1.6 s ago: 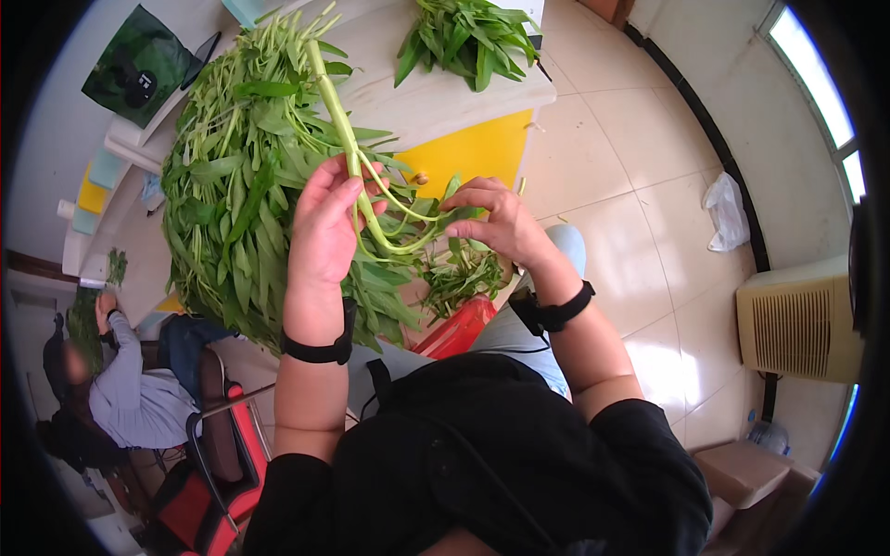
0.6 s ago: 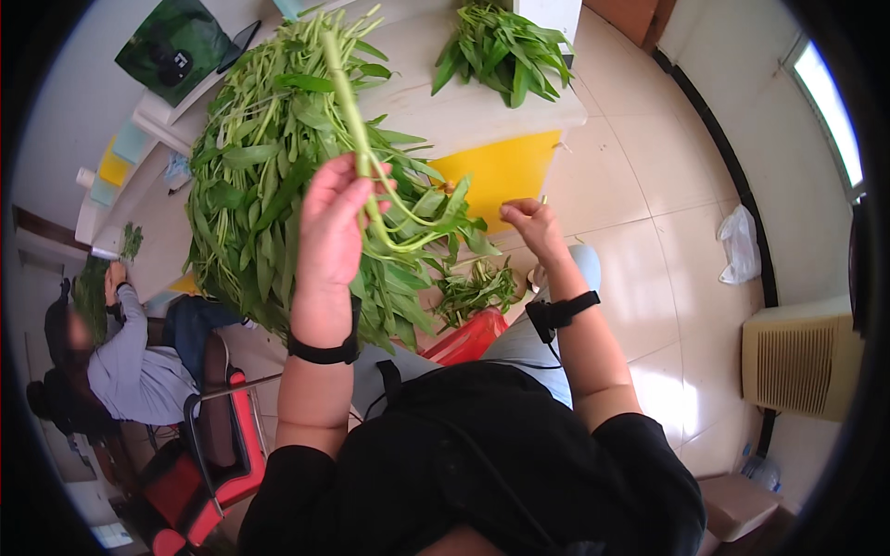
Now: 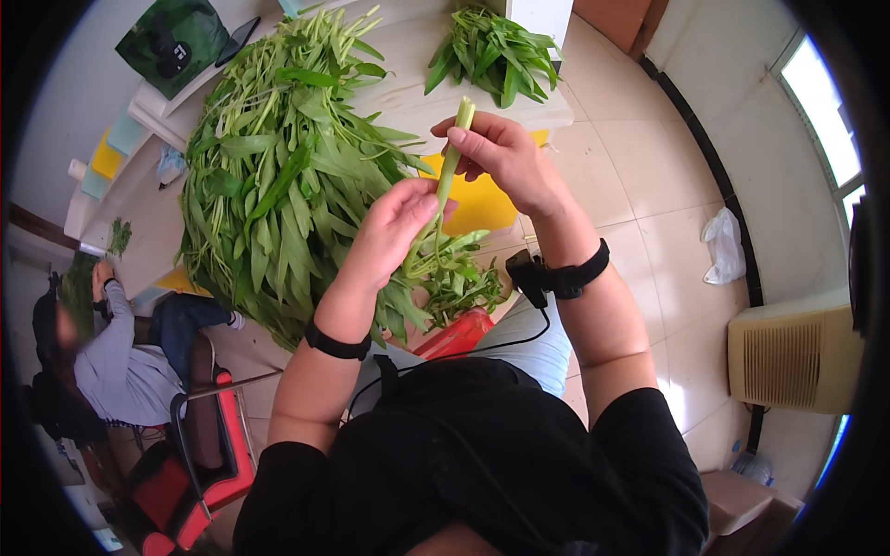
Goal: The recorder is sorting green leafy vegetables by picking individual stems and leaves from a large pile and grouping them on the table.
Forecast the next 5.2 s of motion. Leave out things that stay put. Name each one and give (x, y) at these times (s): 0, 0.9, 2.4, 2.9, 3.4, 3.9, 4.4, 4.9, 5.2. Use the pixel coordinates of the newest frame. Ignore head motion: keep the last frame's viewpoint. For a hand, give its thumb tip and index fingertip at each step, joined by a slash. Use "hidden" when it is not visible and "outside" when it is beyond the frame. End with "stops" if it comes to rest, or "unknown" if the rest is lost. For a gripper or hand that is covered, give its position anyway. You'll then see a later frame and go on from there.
thick branching water spinach stalk: (439, 202) (443, 222) (454, 207) (428, 246) (400, 228) (429, 198) (429, 193) (433, 200) (404, 188)
left hand: (434, 198)/(444, 191) (445, 197)/(459, 188) (453, 205)/(470, 208) (424, 199)/(435, 203) (350, 154)/(366, 154) (362, 131)/(393, 125) (417, 168)/(431, 164) (433, 182)/(441, 170) (386, 167)/(401, 158)
right hand: (453, 134)/(438, 132) (453, 150)/(450, 151) (467, 149)/(459, 144) (536, 114)/(523, 106) (514, 184)/(517, 167) (449, 254)/(452, 225) (448, 214)/(459, 189) (443, 203)/(455, 195) (489, 175)/(502, 179)

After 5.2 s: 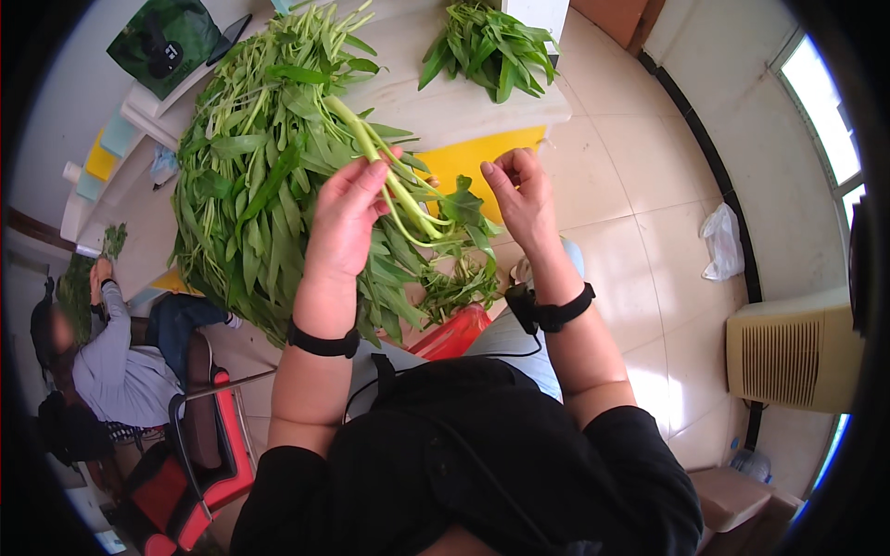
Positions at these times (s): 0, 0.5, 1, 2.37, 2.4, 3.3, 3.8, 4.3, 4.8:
thick branching water spinach stalk: (395, 188) (390, 185) (457, 147) (484, 31) (483, 32) hidden hidden hidden hidden
left hand: (376, 166)/(391, 156) (368, 160)/(386, 148) (383, 166)/(390, 140) (270, 213)/(274, 211) (271, 213)/(275, 210) (417, 207)/(436, 195) (392, 218)/(412, 188) (258, 105)/(255, 102) (260, 119)/(255, 117)
right hand: (483, 172)/(496, 176) (479, 208)/(480, 172) (474, 195)/(470, 182) (470, 8)/(476, 2) (468, 11)/(475, 7) (424, 220)/(411, 185) (442, 209)/(437, 189) (445, 180)/(437, 177) (449, 179)/(439, 178)

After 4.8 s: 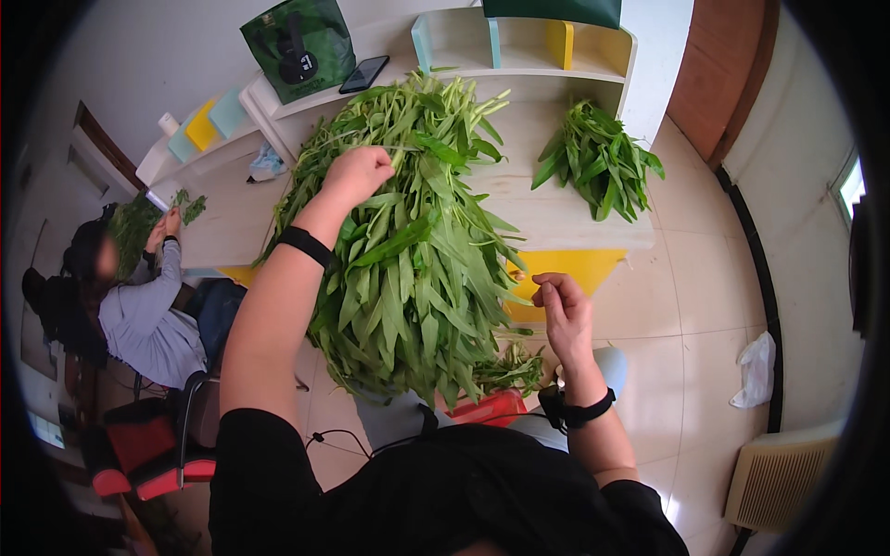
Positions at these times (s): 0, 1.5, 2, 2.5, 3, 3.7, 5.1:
thick water spinach stalk with wilted leaves: hidden (354, 191) (345, 197) (382, 215) (469, 260) (485, 266) (581, 299)
slender leafy water spinach stalk: hidden hidden hidden hidden hidden (297, 156) (533, 284)
left hand: (389, 171)/(384, 166) (357, 190)/(340, 172) (341, 203)/(327, 186) (373, 227)/(371, 203) (332, 155)/(330, 150) (275, 135)/(271, 134) (503, 326)/(517, 315)
right hand: (547, 286)/(539, 283) (546, 301)/(537, 298) (547, 301)/(538, 298) (517, 283)/(507, 279) (517, 220)/(498, 224) (526, 230)/(508, 233) (604, 237)/(586, 234)

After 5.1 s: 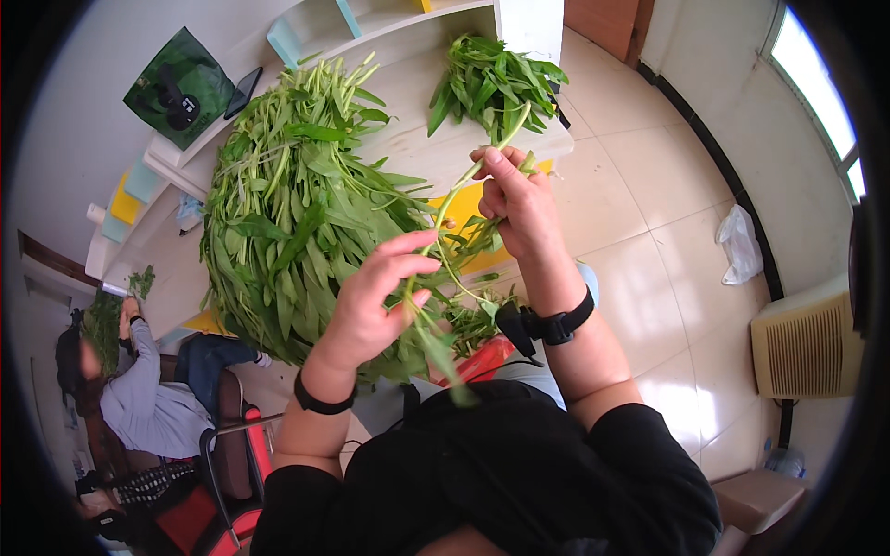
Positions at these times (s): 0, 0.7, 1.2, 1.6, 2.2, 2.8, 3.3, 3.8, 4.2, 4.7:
thick water spinach stalk with wilted leaves: (494, 222) (483, 259) (492, 261) (485, 259) (478, 252) (500, 230) (505, 246) (510, 239) (509, 243) (492, 235)
slender leafy water spinach stalk: (437, 225) (451, 254) (457, 260) (460, 257) (450, 245) (472, 245) (452, 256) (452, 251) (448, 252) (442, 237)
left hand: (413, 276)/(420, 261) (431, 206)/(431, 192) (450, 227)/(447, 211) (435, 232)/(433, 224) (428, 233)/(421, 236) (440, 283)/(437, 272) (449, 245)/(451, 238) (457, 237)/(468, 237) (455, 232)/(467, 236) (445, 216)/(455, 216)
right hand: (493, 151)/(477, 156) (446, 242)/(451, 237) (454, 240)/(453, 239) (451, 240)/(453, 236) (451, 238)/(448, 230) (468, 213)/(459, 207) (469, 204)/(469, 203) (477, 187)/(473, 189) (478, 190)/(469, 187) (460, 217)/(462, 204)

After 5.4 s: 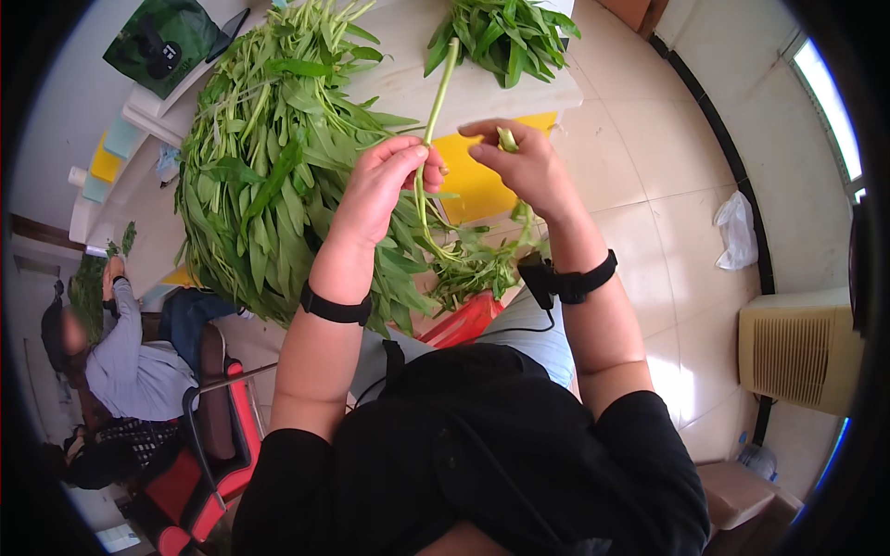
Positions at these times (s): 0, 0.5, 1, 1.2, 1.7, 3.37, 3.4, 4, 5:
thick water spinach stalk with wilted leaves: (520, 188) (509, 188) (541, 175) (542, 195) (487, 195) (494, 196) (494, 194) (559, 74) (517, 40)
slender leafy water spinach stalk: (420, 188) (420, 205) (412, 215) (410, 204) (433, 182) (446, 160) (448, 157) (511, 26) hidden
left hand: (423, 149)/(436, 163) (436, 163)/(448, 176) (388, 141)/(404, 145) (368, 129)/(384, 126) (416, 125)/(425, 123) (399, 97)/(413, 100) (410, 105)/(423, 106) (429, 203)/(437, 200) (431, 175)/(441, 176)
right hand: (472, 143)/(477, 147) (479, 112)/(472, 112) (532, 104)/(523, 103) (506, 146)/(504, 137) (439, 172)/(446, 159) (448, 169)/(450, 168) (448, 167)/(451, 168) (523, 6)/(523, 16) outside

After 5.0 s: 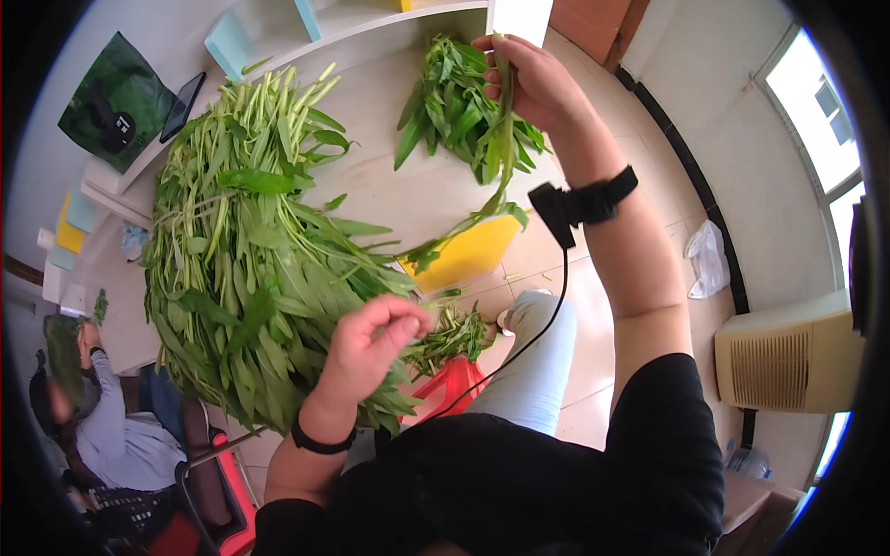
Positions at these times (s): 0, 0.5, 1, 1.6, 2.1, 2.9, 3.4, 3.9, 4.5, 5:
thick water spinach stalk with wilted leaves: (503, 139) (474, 284) (456, 318) (467, 308) (471, 307) (439, 315) (449, 309) (447, 316) (461, 317) (468, 307)
left hand: (415, 322)/(425, 320) (460, 266)/(456, 251) (427, 276)/(435, 261) (405, 260)/(412, 238) (384, 248)/(394, 245) (402, 291)/(393, 289) (381, 286)/(379, 283) (433, 299)/(432, 288) (434, 297)/(430, 294) (458, 298)/(460, 286)
right hand: (498, 40)/(475, 45) (464, 205)/(440, 189) (453, 294)/(437, 269) (475, 292)/(449, 281) (477, 294)/(455, 285) (433, 312)/(436, 293) (452, 295)/(443, 285) (451, 299)/(446, 283) (451, 290)/(455, 281) (481, 275)/(463, 265)

